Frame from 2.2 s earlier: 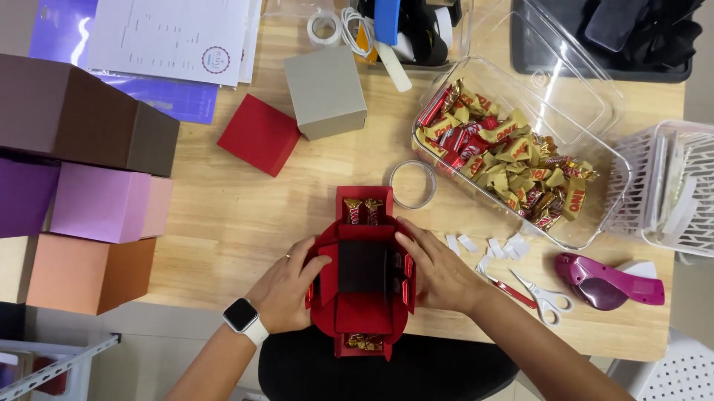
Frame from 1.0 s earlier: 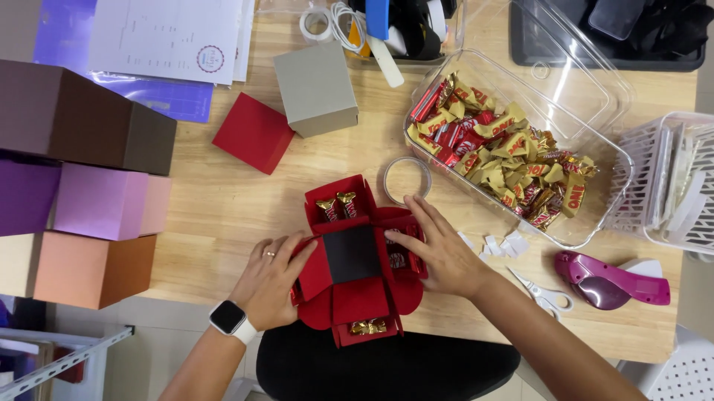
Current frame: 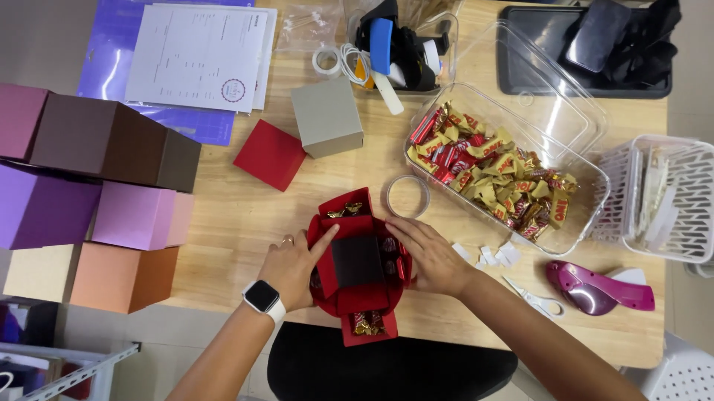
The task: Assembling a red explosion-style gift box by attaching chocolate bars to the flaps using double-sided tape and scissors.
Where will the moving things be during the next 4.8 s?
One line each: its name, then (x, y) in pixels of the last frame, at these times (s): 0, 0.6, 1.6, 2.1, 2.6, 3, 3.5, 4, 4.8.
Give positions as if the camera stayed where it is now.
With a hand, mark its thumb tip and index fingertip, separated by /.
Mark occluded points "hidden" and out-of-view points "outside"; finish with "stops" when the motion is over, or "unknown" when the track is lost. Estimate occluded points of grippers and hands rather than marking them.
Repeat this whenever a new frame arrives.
red explosion gift box: (357, 264) (354, 271) (346, 268) (344, 273) (343, 273) (345, 264) (353, 260) (358, 254) (344, 267)
left hand: (306, 299)/(332, 222) (309, 294)/(340, 238) (342, 291)/(338, 242) (335, 344)/(338, 247) (333, 347)/(342, 243) (329, 309)/(337, 237) (356, 303)/(344, 223) (359, 293)/(349, 224) (324, 315)/(309, 233)
right hand: (403, 284)/(385, 227) (385, 296)/(365, 241) (358, 289)/(350, 253) (358, 280)/(351, 255) (354, 280)/(346, 258) (354, 282)/(349, 256) (352, 278)/(372, 208) (380, 307)/(369, 216) (369, 309)/(372, 227)

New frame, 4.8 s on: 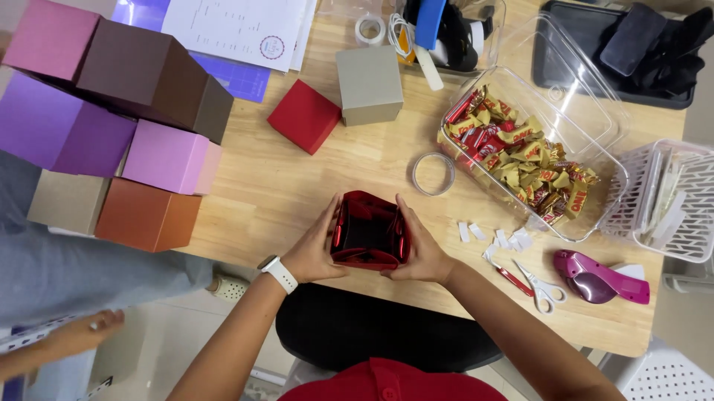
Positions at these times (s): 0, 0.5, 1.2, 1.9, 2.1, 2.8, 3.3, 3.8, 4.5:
red explosion gift box: (369, 231) (367, 307) (349, 384) (299, 366) (296, 361) (314, 285) (351, 249) (352, 245) (356, 236)
left hand: (346, 274)/(339, 194) (342, 391)/(321, 241) outside/(296, 312) outside/(264, 297) outside/(260, 297) (333, 329)/(249, 267) (358, 299)/(311, 247) (350, 285)/(323, 228) (355, 273)/(322, 205)
right hand: (387, 274)/(400, 195) (399, 388)/(427, 239) outside/(438, 306) outside/(377, 287) (361, 397)/(377, 282) (335, 323)/(362, 253) (371, 254)/(366, 213) (378, 236)/(359, 205) (390, 234)/(372, 184)

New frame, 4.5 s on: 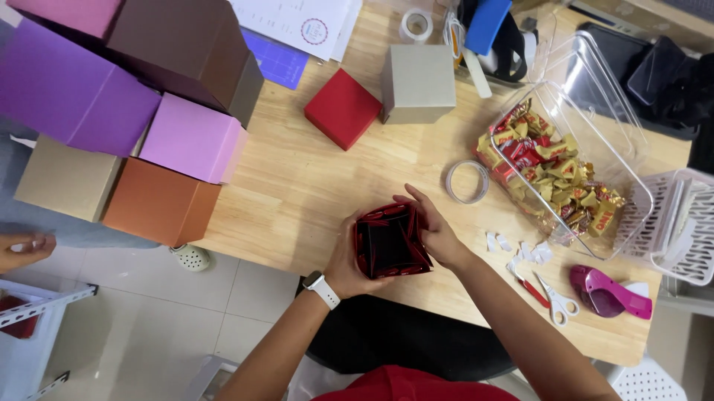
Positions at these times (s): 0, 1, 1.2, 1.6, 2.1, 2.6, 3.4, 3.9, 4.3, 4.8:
red explosion gift box: (390, 241) (300, 238) (310, 232) (355, 222) (344, 224) (337, 221) (346, 229) (373, 249) stops
red box lid: (343, 109) (331, 109) (359, 152) (390, 187) (374, 213) (354, 216) (356, 223) (383, 240) (398, 232) (390, 153)
left hand: (395, 280)/(363, 207) (283, 270)/(288, 239) (310, 268)/(289, 217) (364, 262)/(333, 187) (348, 258)/(327, 184) (365, 253)/(300, 198) (368, 266)/(319, 199) (387, 288)/(350, 216) (388, 300)/(346, 215) (318, 253)/(301, 228)
right hand: (420, 240)/(407, 188) (321, 131)/(355, 101) (372, 189)/(358, 139) (403, 226)/(400, 160) (391, 260)/(381, 189) (362, 260)/(363, 188) (358, 269)/(359, 199) (377, 285)/(391, 217) (406, 277)/(412, 199) (418, 152)/(391, 145)

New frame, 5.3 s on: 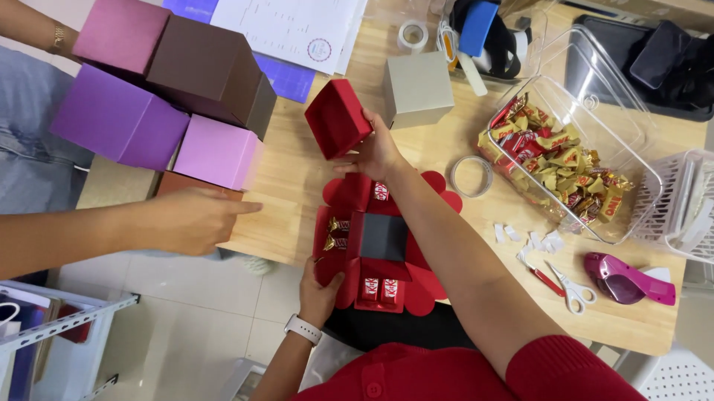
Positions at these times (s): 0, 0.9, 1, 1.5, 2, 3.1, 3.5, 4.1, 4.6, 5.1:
red explosion gift box: (383, 238) (386, 233) (386, 235) (376, 216) (365, 199) stops
gold-wrapped chocolate bar: (444, 254) (444, 254) (444, 254) (421, 246) hidden (400, 237) (413, 252) (473, 265) (484, 265) (484, 265)
left hand: (343, 272)/(329, 256) (387, 309)/(385, 303) (410, 324)/(419, 308) (398, 284)/(395, 268) (379, 265)/(377, 254) (379, 268)/(380, 251) (377, 267)/(383, 244) (379, 266)/(385, 239) (379, 267)/(384, 236) (377, 263)/(382, 243)
right hand: (363, 107)/(339, 126) (443, 274)/(443, 264) (432, 278)/(431, 267) (418, 260)/(422, 247) (391, 238)/(397, 227) (395, 246)/(409, 236) (409, 255)/(417, 248) (482, 275)/(486, 263) (406, 249)/(396, 237) (398, 245)/(395, 241)

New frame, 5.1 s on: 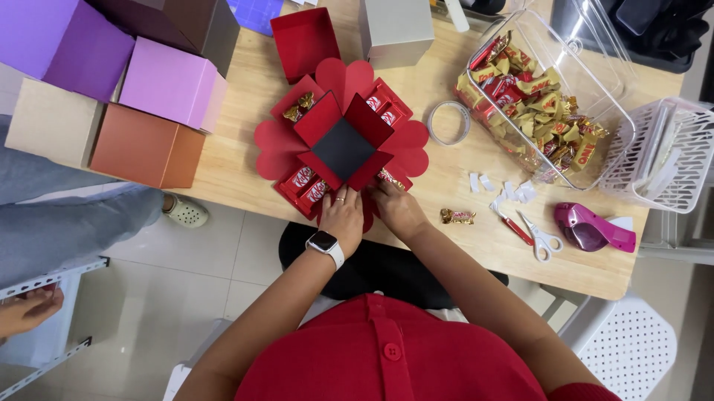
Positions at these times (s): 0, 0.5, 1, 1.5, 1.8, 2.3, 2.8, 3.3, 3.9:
left hand: (352, 215)/(357, 195) (352, 214)/(358, 196) (354, 211)/(359, 196) (352, 213)/(359, 196) (354, 213)/(359, 198) (360, 217)/(360, 194) (359, 218)/(358, 192) (362, 215)/(367, 203) (361, 212)/(371, 198)
right hand: (374, 197)/(371, 193) (376, 205)/(373, 195) (380, 210)/(374, 196) (381, 209)/(378, 200) (376, 194)/(379, 190) (415, 200)/(417, 197) (491, 197)/(494, 194) (378, 182)/(387, 170) (372, 192)/(388, 172)

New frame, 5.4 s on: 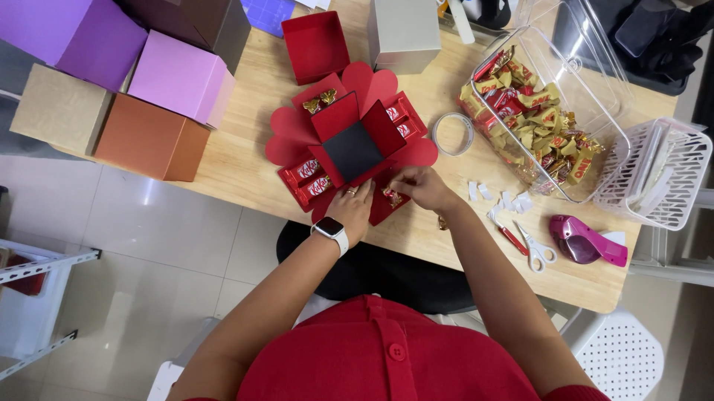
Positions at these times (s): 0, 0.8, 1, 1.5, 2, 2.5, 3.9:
gold-wrapped chocolate bar: (393, 195) (427, 228) (451, 232) (456, 248) (463, 249) (465, 256) (366, 185)
left hand: (363, 211)/(372, 186) (375, 224)/(376, 187) (408, 242)/(412, 214) (393, 228)/(388, 179) (406, 242)/(417, 201) (433, 286)/(450, 249) (367, 202)/(367, 203)
right hand: (390, 186)/(388, 184) (438, 215)/(431, 215) (447, 220)/(444, 214) (455, 240)/(452, 226) (464, 245)/(461, 230) (465, 251)/(462, 236) (370, 168)/(368, 166)

